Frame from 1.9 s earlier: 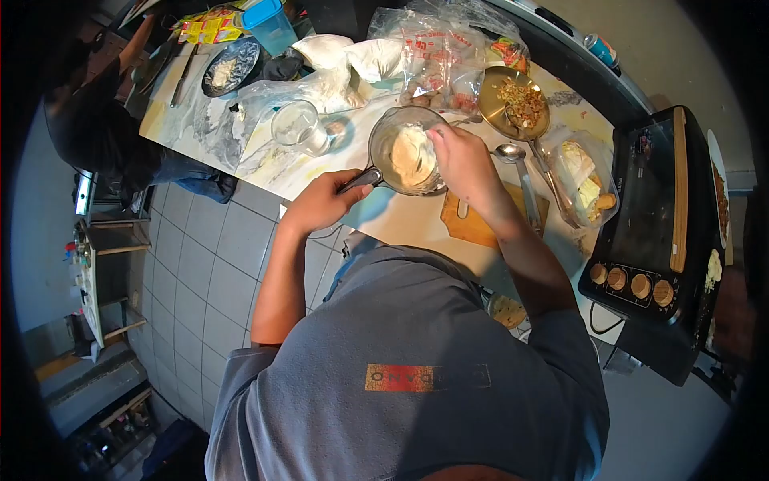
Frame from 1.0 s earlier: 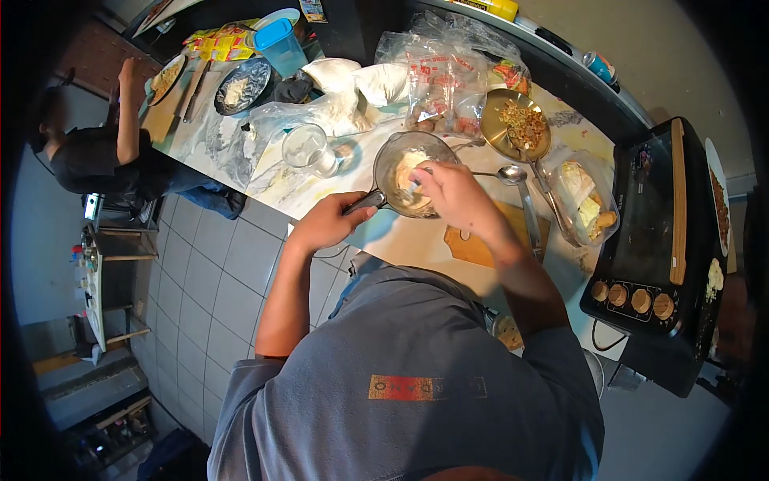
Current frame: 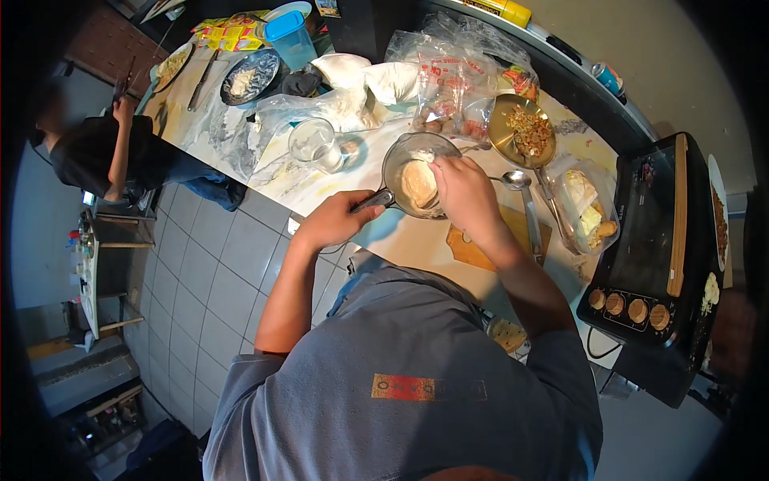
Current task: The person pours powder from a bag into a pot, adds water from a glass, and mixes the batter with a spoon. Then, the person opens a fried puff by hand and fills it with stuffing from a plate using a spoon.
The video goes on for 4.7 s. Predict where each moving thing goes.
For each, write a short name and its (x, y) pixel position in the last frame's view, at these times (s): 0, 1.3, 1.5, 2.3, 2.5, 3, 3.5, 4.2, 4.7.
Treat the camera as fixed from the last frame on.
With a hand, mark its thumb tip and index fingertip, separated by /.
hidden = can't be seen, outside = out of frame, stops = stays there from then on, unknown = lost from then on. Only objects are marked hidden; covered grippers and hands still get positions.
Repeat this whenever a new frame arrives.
batter-coated metal spoon: (433, 166) (417, 188) (420, 166) (444, 188) (442, 180) (452, 169) (447, 192) (437, 169) (432, 181)
right hand: (434, 164)/(438, 156) (420, 184)/(416, 175) (425, 175)/(426, 169) (451, 170)/(452, 173) (455, 167)/(453, 169) (462, 159)/(461, 160) (450, 192)/(455, 188) (443, 163)/(442, 162) (437, 179)/(439, 178)

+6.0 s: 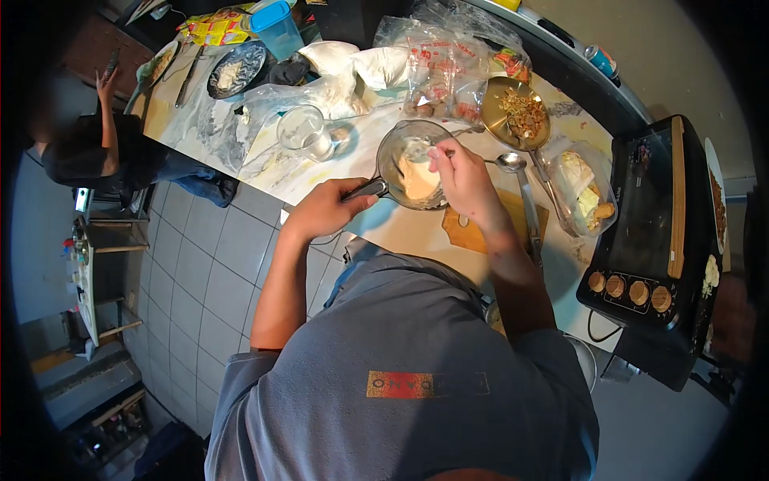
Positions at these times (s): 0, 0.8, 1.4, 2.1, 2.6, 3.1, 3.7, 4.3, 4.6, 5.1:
small saucepan with black handle: (416, 165) (417, 166) (415, 167) (412, 164) (410, 165) (408, 161) (406, 160) (396, 155) (393, 153) (395, 143)
batter-coated metal spoon: (429, 155) (427, 168) (443, 173) (443, 156) (421, 168) (415, 166) (430, 144) (418, 153) (419, 155) (419, 160)
left hand: (374, 200)/(371, 190) (378, 199)/(374, 192) (375, 201)/(373, 192) (370, 198)/(370, 194) (368, 196)/(369, 193) (366, 191)/(367, 188) (362, 188)/(363, 185) (352, 185)/(356, 179) (315, 182)/(320, 185) (236, 96)/(241, 103)
right hand: (442, 147)/(437, 148) (441, 157)/(434, 161) (450, 159)/(447, 159) (446, 144)/(443, 144) (424, 153)/(424, 150) (423, 145)/(418, 145) (435, 141)/(431, 138) (432, 139)/(428, 144) (437, 142)/(444, 149) (456, 158)/(464, 161)

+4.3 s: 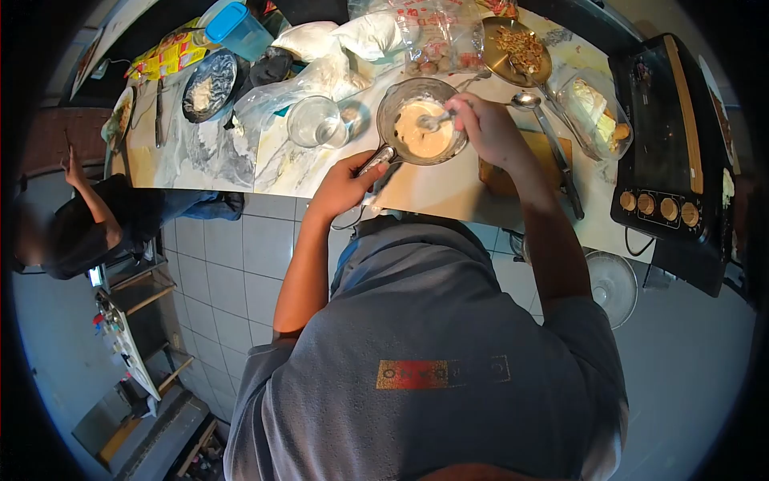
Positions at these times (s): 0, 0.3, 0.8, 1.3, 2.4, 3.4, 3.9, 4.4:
batter-coated metal spoon: (446, 117) (446, 118) (447, 123) (442, 99) stops
golden fried puff: (621, 132) (621, 132) (621, 132) (621, 132) (621, 132) (613, 127) (623, 131) (570, 143)
left hand: (387, 165)/(384, 156) (347, 172)/(349, 173) (220, 112)/(228, 117) (220, 102)/(228, 108) (441, 62)/(442, 83) (493, 95)/(489, 100) (515, 114)/(511, 109) (554, 143)/(556, 124)
right hand: (458, 100)/(451, 104) (461, 101)/(467, 106) (480, 112)/(488, 112) (473, 134)/(462, 146) (590, 174)/(598, 157) (616, 129)/(619, 120) (621, 138)/(629, 125) (580, 152)/(577, 129)

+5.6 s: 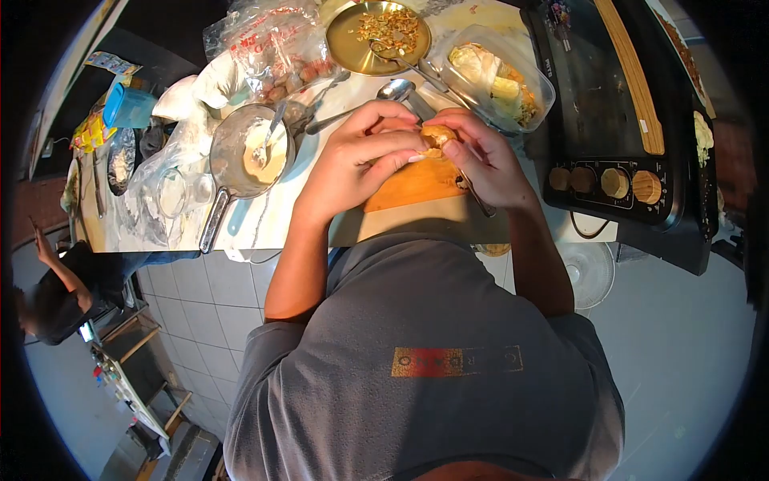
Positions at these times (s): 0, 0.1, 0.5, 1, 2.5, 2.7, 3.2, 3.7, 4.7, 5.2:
golden fried puff: (436, 139) (436, 137) (423, 131) (384, 117) (352, 104) (353, 105) (354, 105) (350, 105) (356, 95) (370, 69)
long metal spoon: (408, 66) (408, 66) (408, 66) (408, 66) (401, 61) (412, 65) (450, 49) (443, 38) stops
left hand: (412, 151)/(420, 142) (414, 159)/(421, 142) (418, 155)/(406, 119) (382, 139)/(376, 110) (357, 128)/(343, 96) (355, 129)/(343, 99) (357, 127)/(347, 100) (349, 127)/(341, 99) (359, 119)/(349, 87) (372, 78)/(366, 65)
right hand: (443, 146)/(432, 122) (441, 142)/(430, 118) (431, 135)/(423, 112) (435, 97)/(445, 83) (425, 76)/(443, 73) (424, 77)/(427, 83) (469, 46)/(466, 65) (458, 32)/(460, 49) (459, 33)/(452, 45) (452, 36)/(452, 51)

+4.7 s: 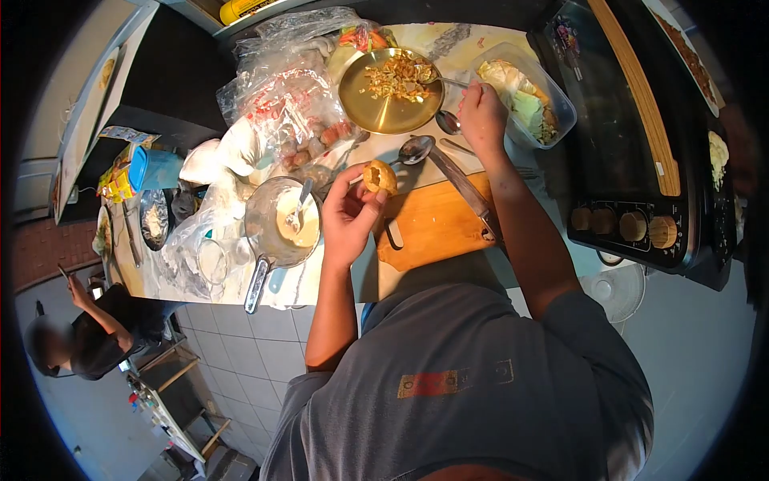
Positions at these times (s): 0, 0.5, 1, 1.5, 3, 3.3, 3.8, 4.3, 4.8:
golden fried puff: (379, 178) (389, 139) (390, 130) (389, 153) (387, 124) (388, 122) (383, 118) stops
long metal spoon: (452, 82) (452, 86) (454, 94) (455, 109) (454, 84) (434, 76) (412, 72) (420, 69) (420, 66)
gold plate of stuffing: (390, 90) (390, 90) (391, 95) (389, 118) (383, 121) stops
left hand: (384, 194)/(371, 163) (392, 145)/(384, 129) (394, 135)/(386, 128) (392, 156)/(384, 148) (393, 133)/(379, 116) (395, 131)/(380, 114) (388, 127)/(371, 110) stops
right hand: (471, 79)/(465, 91) (464, 84)/(467, 98) (471, 94)/(471, 105) (474, 108)/(474, 122) (485, 53)/(495, 76) (446, 47)/(464, 58) (420, 43)/(437, 53) (435, 36)/(452, 43) (444, 30)/(461, 43)

